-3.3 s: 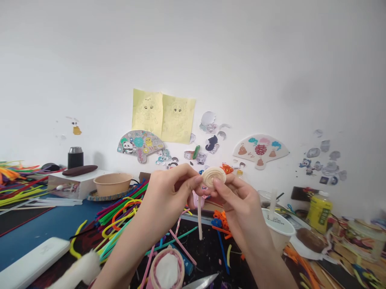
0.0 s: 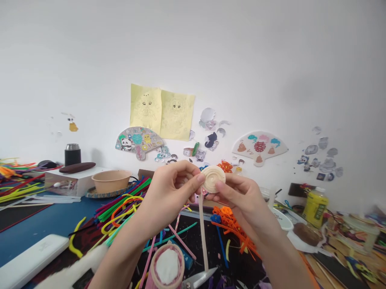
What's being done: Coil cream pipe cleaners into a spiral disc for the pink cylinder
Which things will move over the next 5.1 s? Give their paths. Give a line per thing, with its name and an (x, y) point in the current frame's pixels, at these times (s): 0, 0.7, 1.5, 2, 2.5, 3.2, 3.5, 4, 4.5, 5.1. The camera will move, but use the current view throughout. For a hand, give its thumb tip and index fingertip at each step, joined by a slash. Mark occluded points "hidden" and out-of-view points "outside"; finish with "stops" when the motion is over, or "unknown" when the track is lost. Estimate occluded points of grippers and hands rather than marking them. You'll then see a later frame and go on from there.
cream pipe cleaner spiral disc: (213, 179) (216, 180) (218, 181) (218, 180) (215, 180) (213, 179) (212, 180) (212, 182) (209, 177) (208, 197)
left hand: (210, 177)/(205, 185) (211, 177)/(205, 186) (210, 178)/(207, 187) (211, 178)/(207, 186) (208, 177)/(205, 186) (206, 175)/(204, 184) (206, 177)/(203, 187) (207, 176)/(201, 185) (204, 176)/(200, 181) (205, 193)/(200, 204)
right hand: (213, 181)/(207, 181) (212, 178)/(209, 184) (212, 176)/(209, 180) (209, 180)/(207, 179) (216, 179)/(216, 183) (217, 179)/(217, 185) (220, 178)/(215, 182) (214, 183)/(216, 187) (211, 182)/(212, 185) (209, 191)/(209, 194)

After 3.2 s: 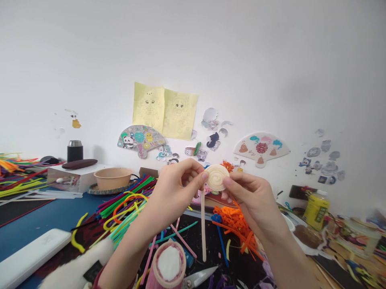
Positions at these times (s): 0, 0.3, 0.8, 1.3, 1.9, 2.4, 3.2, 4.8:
cream pipe cleaner spiral disc: (217, 177) (216, 178) (216, 180) (212, 176) (211, 196) (212, 200) (213, 186) (178, 223)
left hand: (210, 173)/(208, 183) (210, 175)/(206, 185) (211, 175)/(205, 183) (208, 174)/(203, 179) (208, 192)/(203, 202) (210, 196)/(204, 205) (196, 167)/(202, 167) outside
right hand: (221, 178)/(221, 184) (225, 176)/(219, 181) (219, 181)/(220, 186) (215, 181)/(215, 183) (212, 190)/(212, 192) (211, 197)/(210, 197) (215, 182)/(218, 190) (179, 222)/(183, 223)

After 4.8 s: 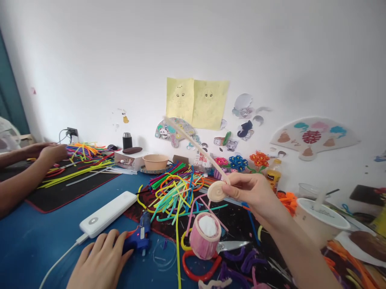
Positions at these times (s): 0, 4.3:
cream pipe cleaner spiral disc: (217, 191) (196, 211)
right hand: (218, 190)/(221, 192) (198, 206)/(202, 213)

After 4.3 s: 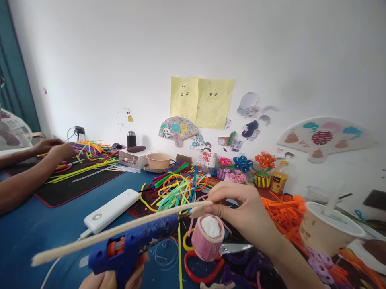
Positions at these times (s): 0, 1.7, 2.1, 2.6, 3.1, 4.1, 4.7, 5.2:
cream pipe cleaner spiral disc: (200, 210) (211, 196) (222, 194) (231, 194) (231, 192) (222, 183) (240, 171) (268, 153)
right hand: (201, 205)/(205, 212) (210, 192)/(215, 199) (222, 189)/(226, 196) (234, 190)/(235, 192) (237, 188)/(236, 194) (230, 183)/(230, 184) (251, 168)/(245, 175) (272, 153)/(269, 158)

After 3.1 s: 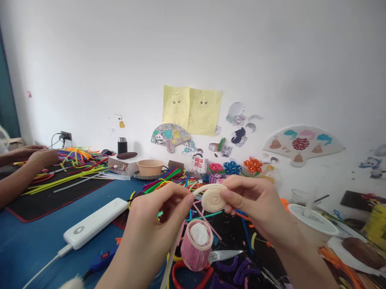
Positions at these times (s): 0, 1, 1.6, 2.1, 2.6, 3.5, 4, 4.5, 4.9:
cream pipe cleaner spiral disc: (214, 198) (206, 189) (222, 177) (249, 160) (243, 160) (245, 159) (248, 162) stops
left hand: (193, 196)/(193, 209) (196, 195)/(199, 197) (216, 174)/(215, 183) (240, 155)/(239, 162) (233, 155)/(233, 160) (237, 157)/(235, 163) (241, 159)/(241, 164) stops
right hand: (219, 194)/(219, 200) (213, 190)/(213, 190) (231, 174)/(227, 181) (252, 160)/(250, 164) (245, 161)/(244, 164) (252, 158)/(248, 162) (255, 156)/(246, 164) (261, 163)/(251, 155) (257, 164)/(252, 157)

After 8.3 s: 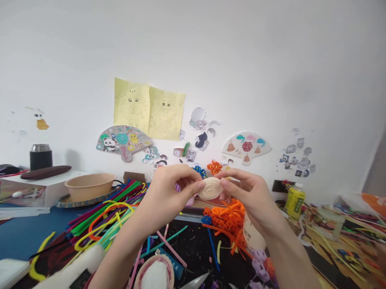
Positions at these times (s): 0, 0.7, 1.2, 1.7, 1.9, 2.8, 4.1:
cream pipe cleaner spiral disc: (210, 188) (209, 189) (208, 191) (206, 195) (204, 197) (206, 187) (205, 183)
left hand: (207, 183)/(204, 193) (205, 184)/(203, 194) (204, 184)/(203, 194) (201, 188)/(201, 198) (200, 191)/(199, 201) (200, 183)/(199, 188) (199, 179)/(198, 187)
right hand: (216, 179)/(214, 180) (212, 184)/(211, 185) (211, 185)/(211, 187) (207, 191)/(206, 190) (204, 193)/(205, 196) (213, 183)/(213, 188) (222, 178)/(213, 178)

